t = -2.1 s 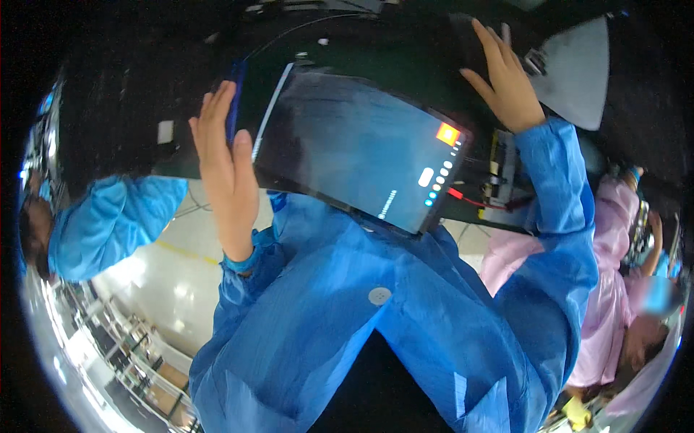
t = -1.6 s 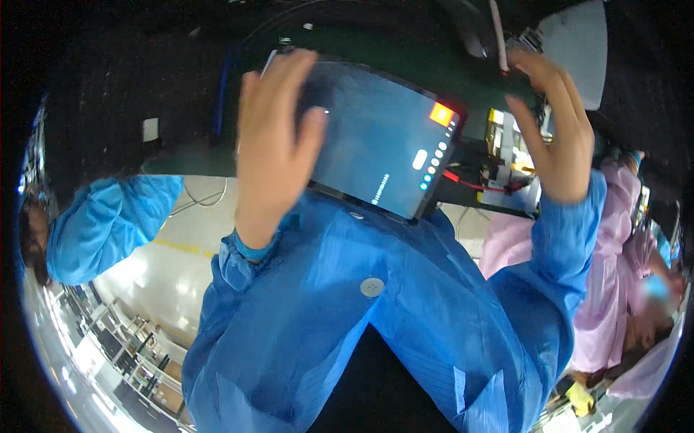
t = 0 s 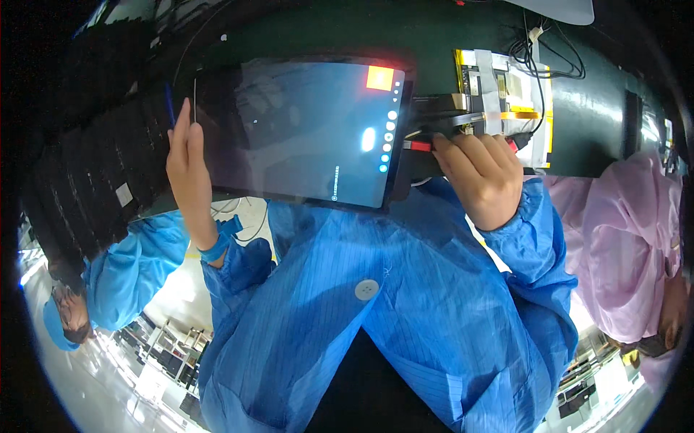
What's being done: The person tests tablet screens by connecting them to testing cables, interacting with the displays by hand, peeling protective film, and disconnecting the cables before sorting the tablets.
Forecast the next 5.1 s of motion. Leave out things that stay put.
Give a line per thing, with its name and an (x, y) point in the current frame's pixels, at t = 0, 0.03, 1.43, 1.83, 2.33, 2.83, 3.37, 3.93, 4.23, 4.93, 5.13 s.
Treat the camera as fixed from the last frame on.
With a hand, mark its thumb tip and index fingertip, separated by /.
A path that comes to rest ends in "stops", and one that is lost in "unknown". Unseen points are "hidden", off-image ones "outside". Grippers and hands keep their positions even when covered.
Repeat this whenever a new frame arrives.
tablet screen assembly: (298, 132) (298, 132) (291, 132) (292, 131) (272, 137) (272, 137) (289, 136) (296, 138) (294, 134) (287, 119) (287, 119)
test cable with red plug: (421, 146) (420, 146) (411, 150) (412, 151) (399, 159) (399, 159) (412, 153) (415, 154) (418, 150) (539, 122) (505, 97)
left hand: (188, 122)/(184, 102) (191, 123)/(187, 103) (196, 151)/(188, 102) (199, 143)/(190, 101) (201, 165)/(166, 137) (318, 216)/(323, 193) (398, 127)/(403, 52) (387, 128)/(402, 61) (397, 120)/(398, 60) (391, 214)/(415, 165) (394, 206)/(408, 180)
right hand: (444, 158)/(443, 145) (444, 158)/(443, 145) (434, 166)/(429, 149) (428, 173)/(431, 157) outside outside (433, 164)/(433, 151) (431, 164)/(427, 151) (433, 156)/(426, 143) (526, 122)/(542, 122) (514, 87)/(520, 81)

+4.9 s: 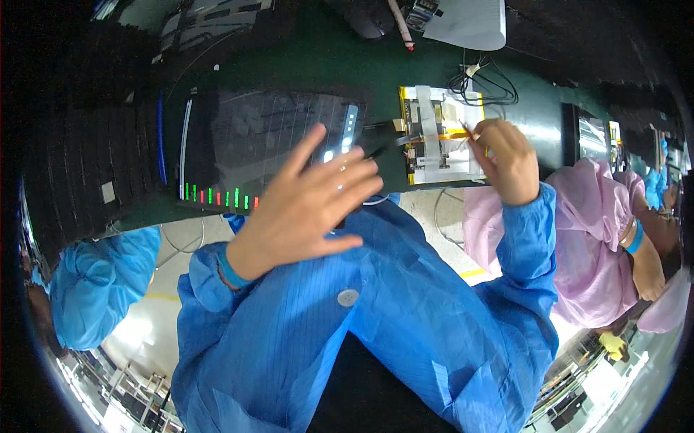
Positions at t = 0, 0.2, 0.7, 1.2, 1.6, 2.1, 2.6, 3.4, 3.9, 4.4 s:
test cable with red plug: (477, 137) (449, 123) hidden hidden hidden hidden (451, 135) stops
left hand: (353, 228)/(373, 181) (355, 225)/(367, 199) (376, 199)/(380, 170) (421, 146)/(421, 141) (426, 140)/(425, 134) (424, 137)/(421, 133) (421, 117)/(424, 105) (409, 111)/(409, 99) (420, 103)/(430, 83) (410, 126)/(412, 87)
right hand: (467, 142)/(481, 140) (457, 116)/(461, 109) (419, 117)/(409, 120) (455, 134)/(447, 129) (440, 154)/(436, 145) (443, 158)/(437, 145) (443, 155)/(433, 143) (443, 155)/(435, 144) (445, 153)/(436, 143) (451, 156)/(440, 140)

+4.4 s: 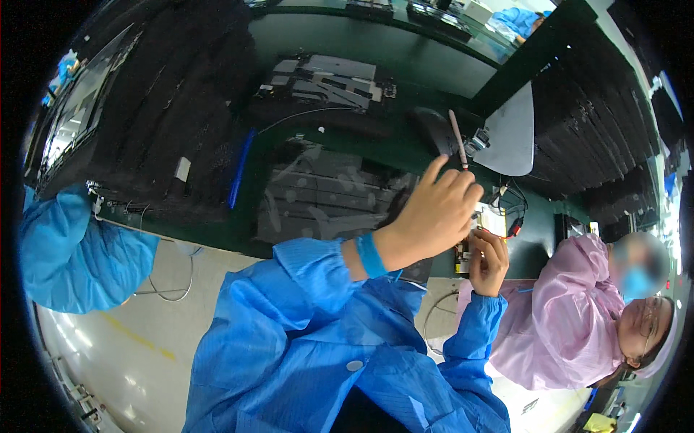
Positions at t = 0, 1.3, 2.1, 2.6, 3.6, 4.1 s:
tablet screen assembly: (336, 200) (351, 204) (347, 206) (347, 207) (340, 206) (347, 198)
left hand: (467, 219)/(476, 190) (379, 276)/(395, 224) (352, 242)/(376, 225) (337, 241)/(364, 229) (328, 243)/(352, 234) (334, 230)/(353, 218)
right hand: (478, 252)/(473, 238) (454, 283)/(451, 271) (490, 319)/(588, 235) unknown

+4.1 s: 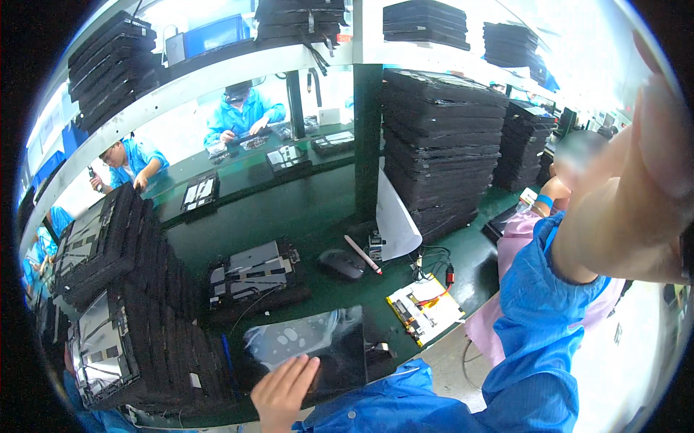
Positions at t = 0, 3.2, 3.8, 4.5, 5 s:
tablet screen assembly: (304, 352) (316, 365) (313, 368) (325, 369) (334, 368)
left hand: (308, 376)/(314, 363) (199, 403)/(132, 368) (257, 386)/(238, 365) outside/(264, 381) (325, 431)/(277, 382)
right hand: (621, 190)/(648, 122) (432, 379)/(422, 378) (414, 364)/(404, 334) (367, 370)/(354, 344) (372, 363)/(360, 342)

